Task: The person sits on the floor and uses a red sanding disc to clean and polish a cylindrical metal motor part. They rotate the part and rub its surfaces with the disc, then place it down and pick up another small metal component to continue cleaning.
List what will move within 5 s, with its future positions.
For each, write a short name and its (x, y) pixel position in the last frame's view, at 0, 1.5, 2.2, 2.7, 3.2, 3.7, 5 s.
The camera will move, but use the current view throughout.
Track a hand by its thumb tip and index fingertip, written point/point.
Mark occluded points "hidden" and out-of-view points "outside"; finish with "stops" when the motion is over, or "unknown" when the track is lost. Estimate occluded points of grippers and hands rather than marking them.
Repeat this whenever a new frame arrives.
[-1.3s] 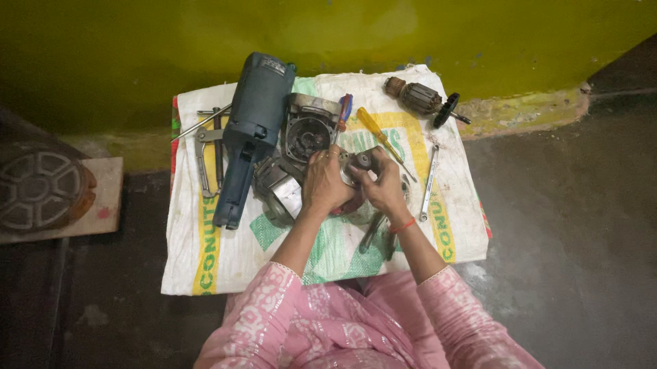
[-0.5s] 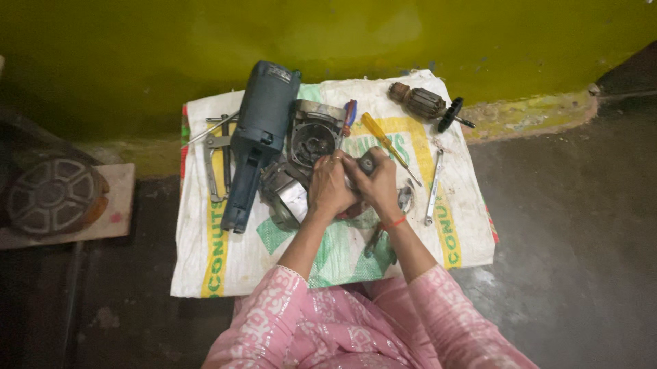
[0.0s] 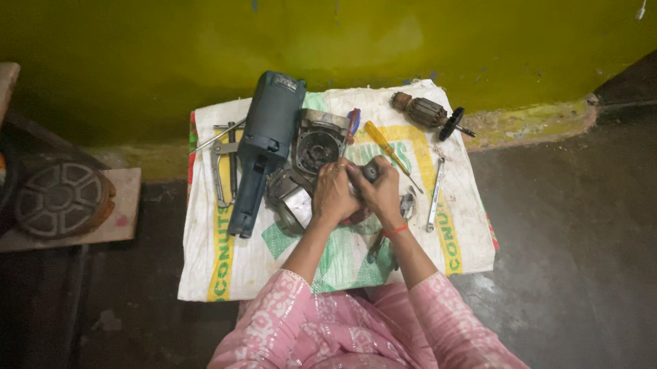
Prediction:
dark sandpaper piece: (368, 174) (369, 180) (373, 183) (369, 179) (369, 180) (365, 177) (384, 195)
left hand: (364, 191)/(351, 168) (366, 197)/(353, 169) (364, 195)/(352, 169) (363, 199)/(350, 168) (361, 196)/(351, 170) (365, 197)/(351, 172) (362, 207)/(352, 161)
right hand: (351, 169)/(370, 176) (352, 173)/(369, 179) (358, 186)/(368, 179) (352, 180)/(366, 182) (353, 177)/(371, 182) (346, 170)/(370, 178) (379, 199)/(379, 190)

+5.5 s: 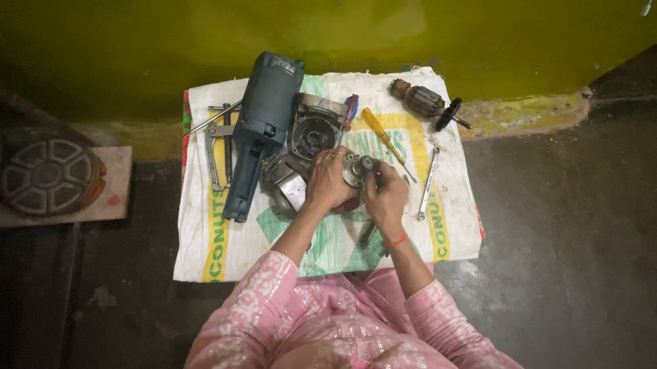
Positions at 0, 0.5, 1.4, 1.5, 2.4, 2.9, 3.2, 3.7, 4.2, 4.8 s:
dark sandpaper piece: (374, 176) (381, 170) (382, 171) (382, 170) (381, 171) (379, 167) (380, 169) (380, 176) (380, 166) (381, 164)

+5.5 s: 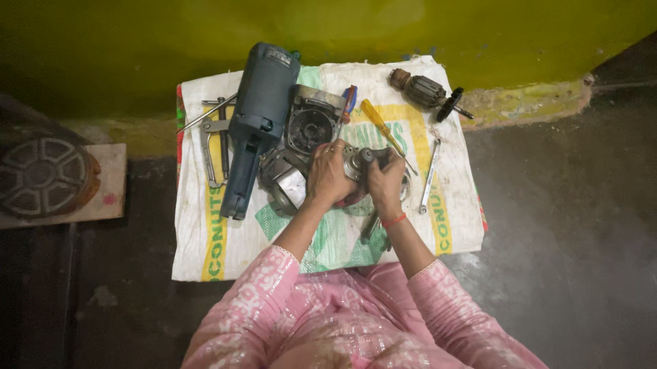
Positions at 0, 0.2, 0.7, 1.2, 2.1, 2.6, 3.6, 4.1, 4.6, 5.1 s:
dark sandpaper piece: (380, 159) (380, 171) (381, 157) (398, 175) (387, 171) (394, 164) (380, 165) (381, 173) (394, 175) (393, 176)
left hand: (360, 176)/(345, 146) (355, 175)/(346, 144) (362, 178)/(344, 146) (364, 183)/(349, 146) (365, 184)/(350, 148) (364, 183)/(349, 146) (364, 180)/(348, 145) (362, 184)/(347, 145) (349, 189)/(361, 144) (364, 174)/(348, 144)
right hand: (371, 161)/(375, 163) (369, 161)/(374, 162) (370, 160)/(374, 163) (390, 167)/(389, 169) (370, 169)/(372, 168) (381, 166)/(385, 156) (376, 168)/(381, 166) (373, 165)/(377, 163) (389, 171)/(388, 172) (385, 172)/(387, 173)

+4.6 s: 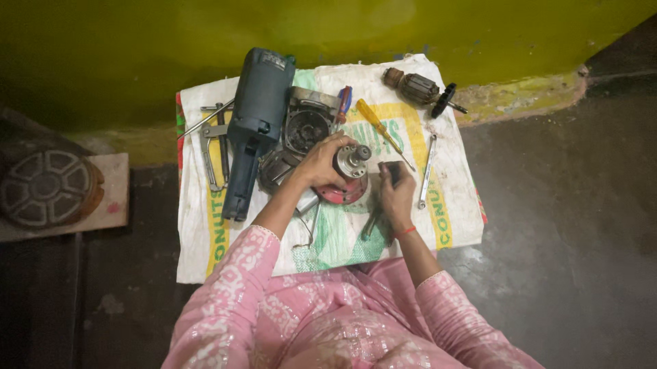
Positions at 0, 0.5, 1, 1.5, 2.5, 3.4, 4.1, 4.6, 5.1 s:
dark sandpaper piece: (390, 172) (389, 173) (383, 177) (360, 170) (344, 153) (342, 158) (342, 151) stops
left hand: (346, 187)/(356, 142) (360, 172)/(342, 142) (356, 173)/(348, 137) (343, 163)/(346, 138) (347, 154)/(345, 141) (346, 158)/(341, 146) (346, 162)/(337, 142) (345, 160)/(340, 147) (344, 155)/(340, 144)
right hand: (384, 169)/(384, 169) (381, 169)/(383, 170) (371, 171)/(373, 170) (356, 181)/(356, 166) (341, 175)/(352, 147) (338, 175)/(354, 147) (336, 168)/(347, 157) (338, 173)/(352, 147) (335, 178)/(353, 146)

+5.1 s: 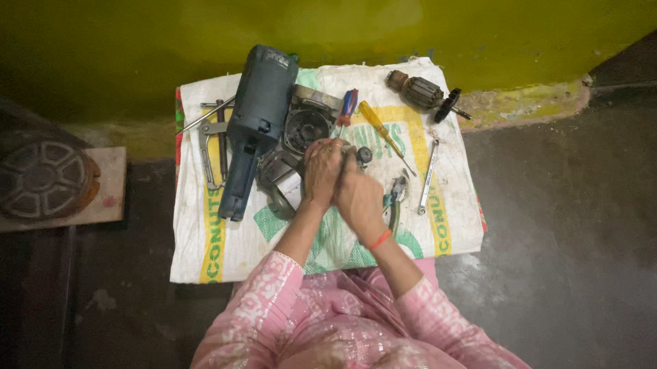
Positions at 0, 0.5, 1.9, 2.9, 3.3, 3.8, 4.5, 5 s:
dark sandpaper piece: (347, 156) (347, 156) (354, 173) (342, 160) (352, 170) (362, 173) (351, 157) (351, 155)
left hand: (348, 158)/(344, 146) (343, 156)/(345, 145) (343, 162)/(344, 144) (348, 172)/(342, 144) (348, 181)/(345, 145) (353, 182)/(346, 143) (340, 161)/(345, 144) (340, 157)/(345, 145)
right hand: (339, 181)/(357, 149) (343, 179)/(357, 147) (360, 196)/(356, 169) (354, 189)/(347, 162) (363, 184)/(354, 162) (369, 192)/(360, 171) (358, 176)/(353, 149) (355, 174)/(352, 147)

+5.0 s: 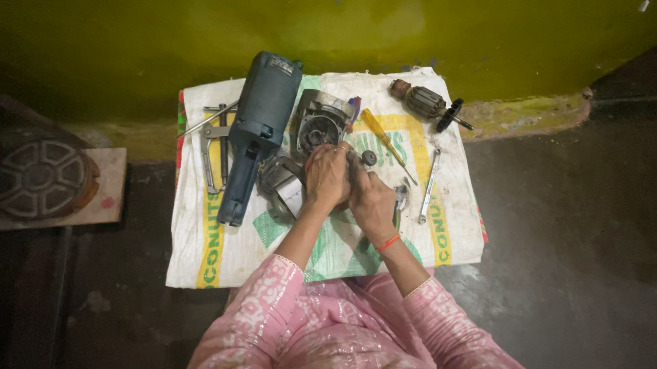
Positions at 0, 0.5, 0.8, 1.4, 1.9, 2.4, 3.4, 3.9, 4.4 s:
dark sandpaper piece: (352, 162) (351, 160) (352, 161) (350, 161) (355, 176) (352, 169) (352, 168) (349, 169) (352, 174)
right hand: (356, 180)/(353, 154) (345, 186)/(353, 152) (352, 179)/(354, 149) (349, 180)/(357, 151) (343, 192)/(357, 157) (344, 191)/(357, 158) (350, 185)/(356, 155) (346, 185)/(353, 157) (344, 197)/(357, 161)

